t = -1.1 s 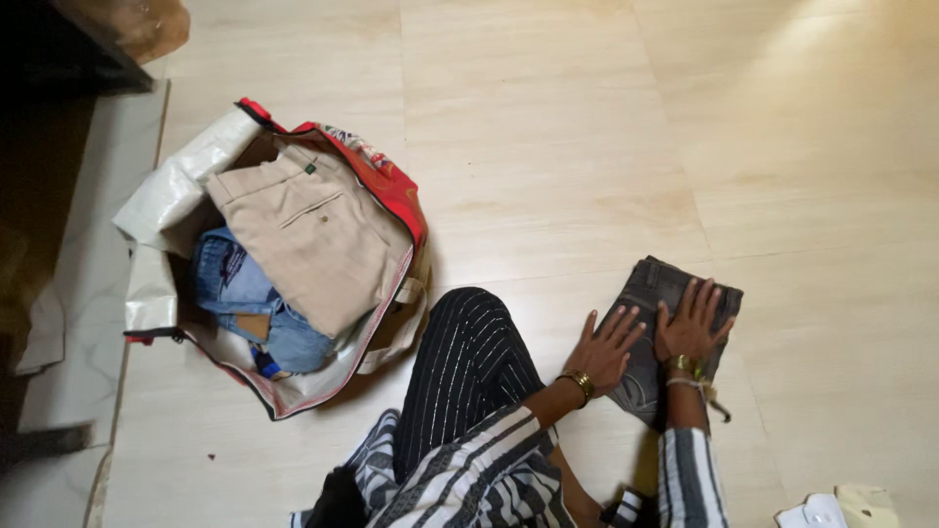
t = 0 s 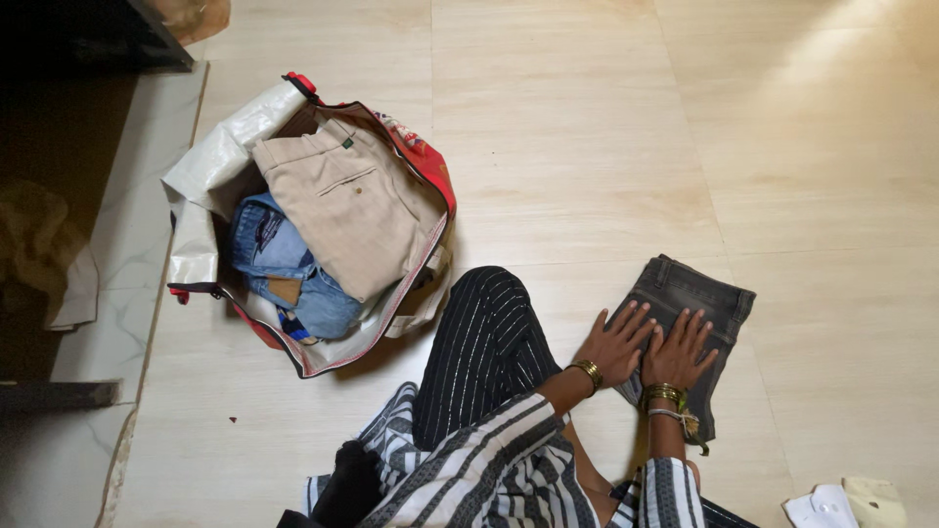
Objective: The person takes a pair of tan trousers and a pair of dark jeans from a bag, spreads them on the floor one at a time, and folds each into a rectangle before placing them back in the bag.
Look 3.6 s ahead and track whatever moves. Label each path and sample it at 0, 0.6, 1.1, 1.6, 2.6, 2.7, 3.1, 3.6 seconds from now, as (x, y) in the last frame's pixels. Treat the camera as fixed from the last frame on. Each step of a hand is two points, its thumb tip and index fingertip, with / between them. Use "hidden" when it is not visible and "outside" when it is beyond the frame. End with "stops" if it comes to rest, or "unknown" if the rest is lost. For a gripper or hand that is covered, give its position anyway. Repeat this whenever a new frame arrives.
folded dark grey jeans: (681, 345) (676, 340) (664, 352) (356, 205) (295, 253) (298, 274) (298, 274) hidden
left hand: (638, 353)/(653, 320) (637, 341)/(624, 296) (655, 342)/(635, 323) (355, 296)/(337, 276) (333, 216)/(258, 194) (331, 219)/(255, 198) (452, 280)/(411, 243) (620, 415)/(630, 402)
right hand: (659, 326)/(689, 309) (685, 344)/(731, 367) (692, 352)/(700, 364) (427, 223)/(460, 171) (329, 334)/(331, 271) (332, 344)/(333, 285) (522, 338)/(536, 304) outside

